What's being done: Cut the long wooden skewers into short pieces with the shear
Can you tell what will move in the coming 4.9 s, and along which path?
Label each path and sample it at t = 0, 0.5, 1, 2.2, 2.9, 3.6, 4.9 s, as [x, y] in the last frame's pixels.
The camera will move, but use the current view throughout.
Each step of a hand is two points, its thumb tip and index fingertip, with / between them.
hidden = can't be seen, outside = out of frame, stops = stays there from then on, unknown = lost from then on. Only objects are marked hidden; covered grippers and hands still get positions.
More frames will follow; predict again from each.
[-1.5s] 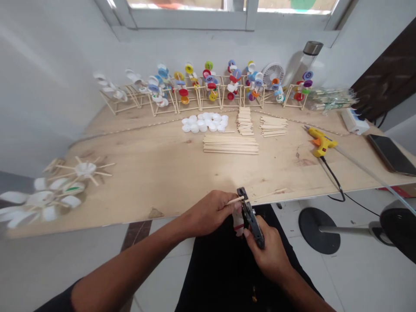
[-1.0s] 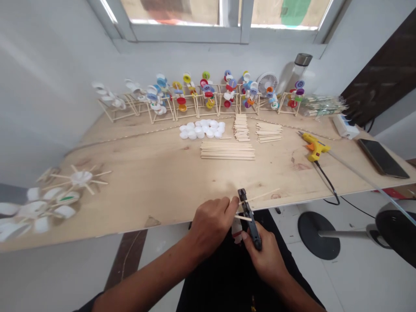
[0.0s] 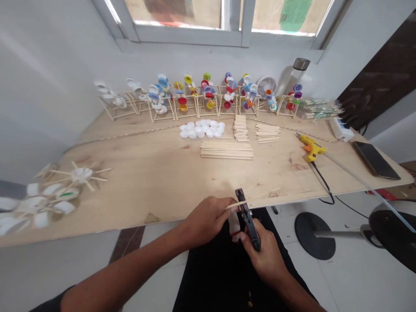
short wooden stick: [236, 205] [239, 208] [241, 212] [238, 213] [239, 215] [231, 208] [237, 215]
left hand: [235, 207]/[236, 217] [232, 208]/[234, 208] [233, 208]/[235, 206] [231, 209]/[235, 208] [229, 206]/[233, 199] [231, 209]/[234, 214] [227, 207]/[233, 199]
right hand: [242, 233]/[245, 239] [242, 231]/[246, 239] [243, 231]/[244, 236] [242, 232]/[243, 235] [240, 228]/[239, 231] stops

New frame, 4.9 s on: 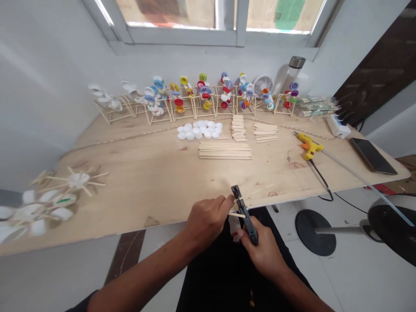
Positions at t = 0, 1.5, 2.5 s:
long wooden skewer: [250, 194] [249, 195] [272, 181]
short wooden stick: [237, 215] [235, 212] [212, 192]
left hand: [227, 207]/[233, 200] [229, 207]/[232, 205] [220, 194]/[221, 201]

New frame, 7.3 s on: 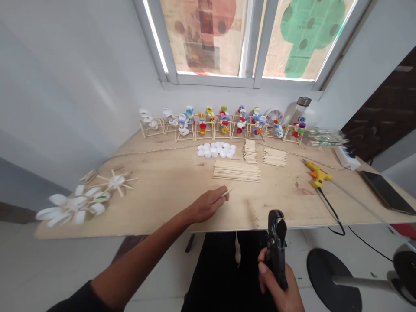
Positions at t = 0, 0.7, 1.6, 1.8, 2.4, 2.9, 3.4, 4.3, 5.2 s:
black shears: [277, 247] [277, 240] [277, 242] [277, 242] [273, 243] [259, 244] [262, 242] [262, 237] [261, 236]
long wooden skewer: [227, 192] [213, 173] [219, 177] [219, 179] [227, 180] [251, 210] [266, 218] stops
short wooden stick: hidden hidden hidden hidden hidden [240, 219] [248, 224] [250, 219] [251, 224]
left hand: [226, 198]/[227, 204] [222, 188]/[224, 189] [225, 194]/[227, 195] [225, 196]/[227, 197] [226, 201]/[229, 201] [241, 226]/[242, 234] [244, 232]/[250, 240] [247, 224]/[248, 236] [239, 226]/[243, 223]
right hand: [262, 262]/[257, 262] [261, 253]/[258, 254] [262, 255]/[259, 256] [260, 256]/[258, 256] [258, 258]/[256, 257] [254, 265]/[253, 262] [255, 261]/[255, 260] [254, 251]/[259, 263] [253, 250]/[256, 262]

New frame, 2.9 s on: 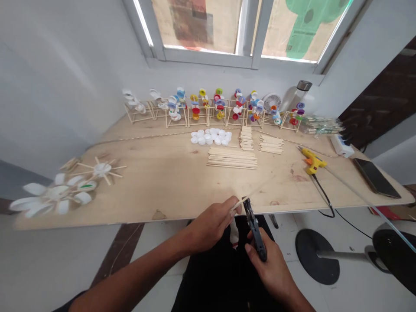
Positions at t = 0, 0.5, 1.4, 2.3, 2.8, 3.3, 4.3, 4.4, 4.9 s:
long wooden skewer: [247, 197] [262, 203] [263, 203] [262, 203] [260, 202] [260, 205] [260, 204] [259, 204] [259, 201]
short wooden stick: [236, 205] [244, 210] [246, 205] [247, 210] [246, 210] [245, 212] [241, 215] stops
left hand: [237, 212]/[238, 220] [239, 217]/[246, 225] [243, 210]/[244, 221] [235, 212]/[239, 209] [237, 208]/[241, 203] [239, 211]/[242, 213] [238, 212]/[243, 209] [239, 214]/[245, 212] [236, 210]/[240, 204]
right hand: [249, 247]/[248, 245] [250, 244]/[250, 242] [249, 235]/[254, 245] [248, 234]/[251, 244] [245, 233]/[249, 244] [245, 239]/[248, 247] [245, 239]/[245, 242] [246, 241]/[246, 242] [244, 235]/[242, 240]

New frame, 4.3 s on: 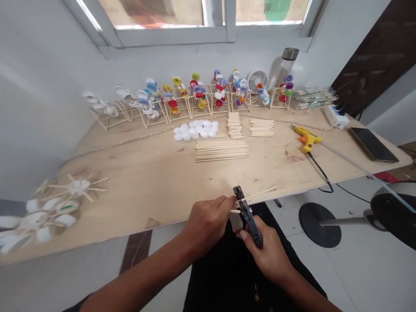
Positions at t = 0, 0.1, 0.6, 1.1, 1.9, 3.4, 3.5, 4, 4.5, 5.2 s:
black shears: [248, 217] [249, 218] [247, 214] [246, 218] [246, 215] [243, 212] [243, 214] [242, 210] [241, 209] [239, 209]
long wooden skewer: [254, 195] [253, 196] [253, 192] [251, 197] [250, 194] [248, 191] [248, 191] [248, 187] [246, 187] [242, 187]
short wooden stick: [235, 211] [234, 211] [235, 211] [226, 205] [225, 200] [230, 207] [230, 207] [229, 200] [229, 202] [223, 196]
left hand: [231, 208]/[236, 203] [231, 210]/[238, 207] [229, 205]/[233, 198] [234, 205]/[232, 219] [234, 203]/[235, 218] [231, 200]/[230, 210] [231, 200]/[227, 214] [226, 201]/[230, 203] [222, 200]/[228, 200] [225, 197]/[224, 208]
right hand: [243, 232]/[244, 235] [245, 234]/[245, 234] [241, 228]/[241, 232] [243, 233]/[243, 234] [242, 231]/[244, 233] [240, 229]/[243, 232] [241, 228]/[243, 232] [238, 225]/[241, 229] [237, 223]/[240, 229] [236, 223]/[238, 230]

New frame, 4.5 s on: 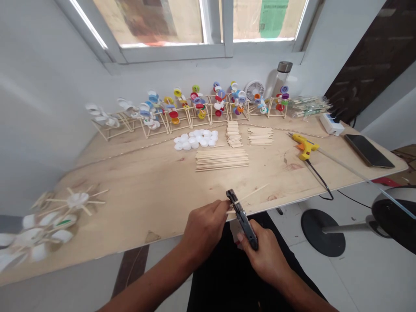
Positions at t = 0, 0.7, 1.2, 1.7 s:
black shears: [242, 219] [240, 219] [239, 218] [251, 215]
long wooden skewer: [247, 196] [243, 196] [247, 194] [273, 205]
short wooden stick: [231, 212] [225, 207] [220, 202] [233, 176]
left hand: [223, 211]/[230, 210] [226, 208]/[225, 219] [222, 202]/[219, 215] [237, 180]/[231, 191]
right hand: [239, 234]/[242, 241] [238, 234]/[240, 241] [238, 234]/[241, 239] [249, 231]/[251, 235]

